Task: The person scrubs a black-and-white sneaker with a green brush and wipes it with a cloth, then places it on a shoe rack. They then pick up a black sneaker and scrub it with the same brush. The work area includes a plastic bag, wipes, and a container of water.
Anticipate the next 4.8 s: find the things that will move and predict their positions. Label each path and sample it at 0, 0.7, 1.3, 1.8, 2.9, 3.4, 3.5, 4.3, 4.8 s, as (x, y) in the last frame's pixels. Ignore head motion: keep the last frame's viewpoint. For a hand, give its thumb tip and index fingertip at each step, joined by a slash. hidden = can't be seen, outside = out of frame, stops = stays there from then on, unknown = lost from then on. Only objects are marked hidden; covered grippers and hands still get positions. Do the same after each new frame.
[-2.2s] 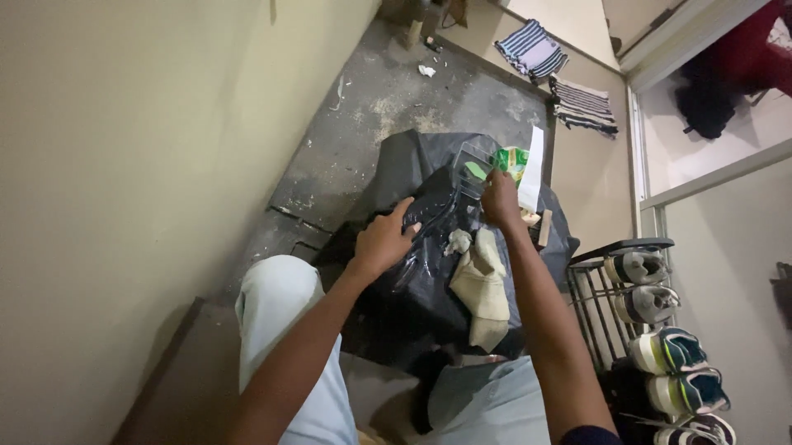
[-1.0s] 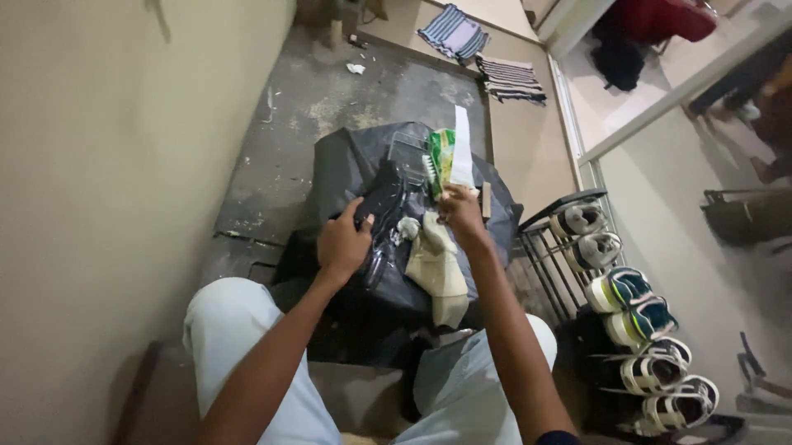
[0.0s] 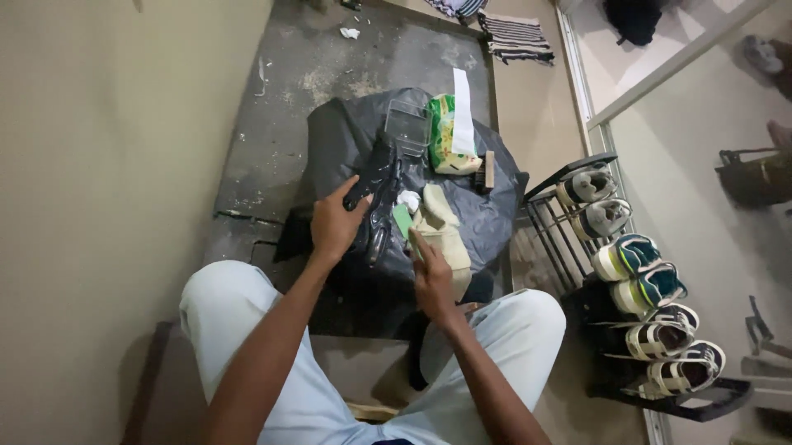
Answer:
green scrub brush: (405, 227) (399, 234) (392, 238) (394, 235) (392, 245) (390, 247) (384, 270) (394, 242) (395, 235)
right hand: (416, 256)/(413, 227) (420, 260)/(409, 236) (405, 272)/(398, 243) (395, 271)/(396, 240) (380, 277)/(391, 251) (381, 281)/(390, 255) (373, 305)/(384, 279) (386, 274)/(394, 249) (385, 268)/(392, 244)

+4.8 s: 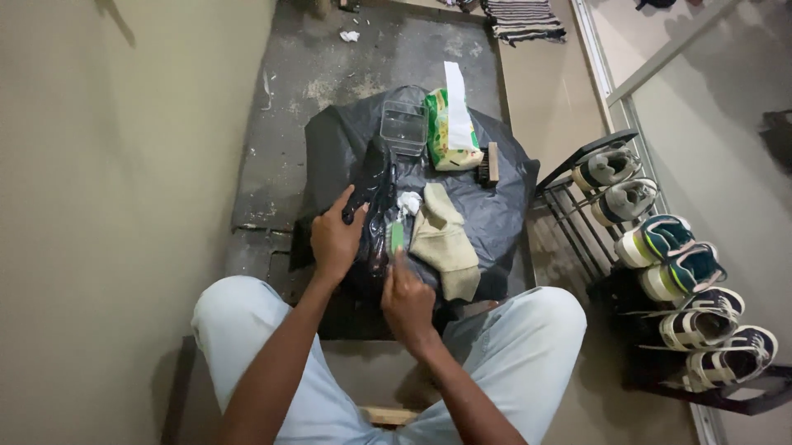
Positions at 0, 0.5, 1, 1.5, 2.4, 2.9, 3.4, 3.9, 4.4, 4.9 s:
green scrub brush: (396, 241) (395, 231) (403, 185) (402, 184) (400, 164) (398, 204) (391, 148) (378, 133) (388, 160) (393, 199)
right hand: (389, 275)/(394, 250) (394, 265)/(395, 238) (399, 212)/(400, 191) (402, 213)/(404, 188) (399, 192)/(399, 170) (398, 240)/(397, 211) (387, 171)/(387, 156) (382, 145)/(380, 146) (387, 189)/(390, 167) (392, 233)/(393, 207)

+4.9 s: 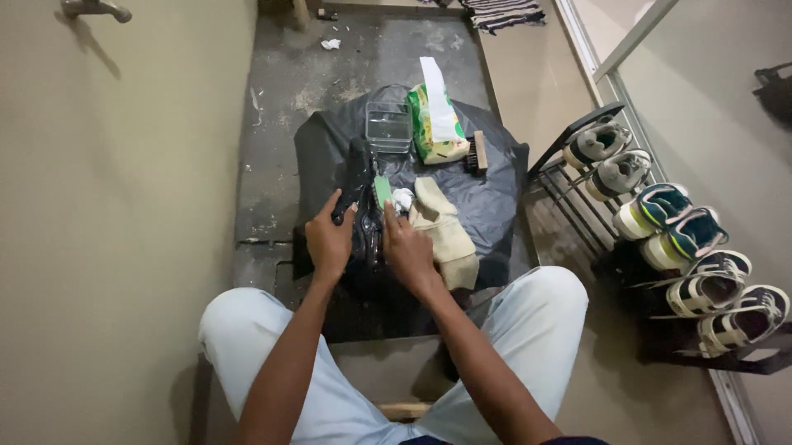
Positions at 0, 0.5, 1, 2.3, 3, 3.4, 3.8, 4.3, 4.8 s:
green scrub brush: (384, 195) (390, 257) (378, 216) (386, 195) (366, 135) (365, 138) (379, 166) (384, 217) (383, 223)
right hand: (387, 229)/(385, 204) (398, 291)/(391, 262) (382, 248)/(377, 226) (395, 226)/(390, 202) (373, 145)/(369, 144) (370, 148)/(370, 154) (387, 194)/(382, 171) (394, 248)/(387, 224) (395, 253)/(385, 229)

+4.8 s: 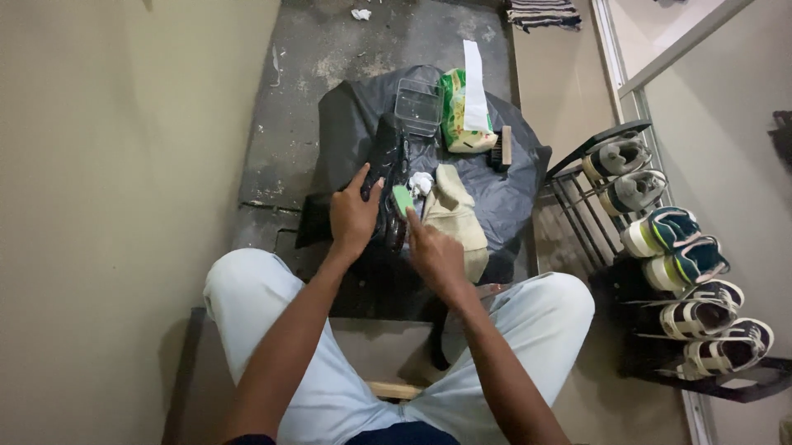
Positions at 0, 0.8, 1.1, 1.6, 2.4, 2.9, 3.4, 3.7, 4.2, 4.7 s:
green scrub brush: (403, 203) (406, 246) (400, 246) (416, 248) (448, 242) (429, 263) (459, 238) (470, 213) (458, 232) (439, 259)
black sneaker: (386, 180) (387, 184) (362, 198) (366, 196) (386, 216) (387, 231) (413, 210) (405, 207) (401, 185) (391, 179)
left hand: (380, 184)/(367, 167) (384, 250)/(366, 175) (358, 249)/(340, 196) (376, 266)/(359, 230) (412, 218)/(372, 186) (417, 201)/(381, 176) (440, 191)/(399, 164) (444, 205)/(407, 174) (443, 211)/(414, 170) (414, 221)/(410, 189)
right hand: (412, 235)/(405, 209) (417, 280)/(411, 251) (410, 281)/(404, 253) (422, 284)/(420, 258) (445, 282)/(452, 253) (429, 301)/(434, 272) (452, 281)/(458, 251) (465, 252)/(470, 222) (452, 276)/(456, 245) (434, 304)/(444, 272)

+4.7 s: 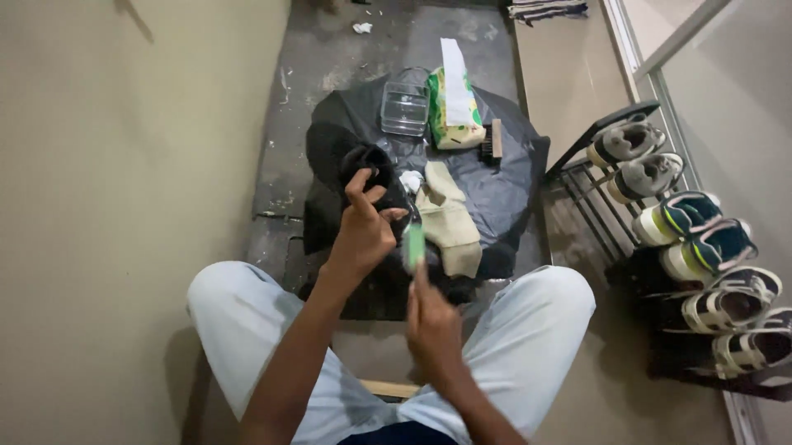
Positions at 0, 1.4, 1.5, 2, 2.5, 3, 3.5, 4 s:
green scrub brush: (415, 250) (420, 180) (440, 186) (472, 193) (409, 237) (399, 171) (388, 173) (393, 180)
black sneaker: (359, 173) (386, 236) (386, 239) (405, 183) (383, 198) (365, 226) (363, 235) (370, 242)
left hand: (387, 214)/(375, 181) (395, 231)/(382, 181) (395, 220)/(386, 180) (409, 185)/(410, 139) (375, 152)/(364, 128) (362, 170)/(354, 159) (373, 179)/(359, 171) (372, 174)/(364, 168)
right hand: (412, 295)/(419, 262) (402, 216)/(405, 205) (418, 215)/(419, 204) (481, 223)/(479, 211) (416, 267)/(415, 260) (402, 189)/(404, 187) (392, 191)/(394, 192) (396, 204)/(397, 202)

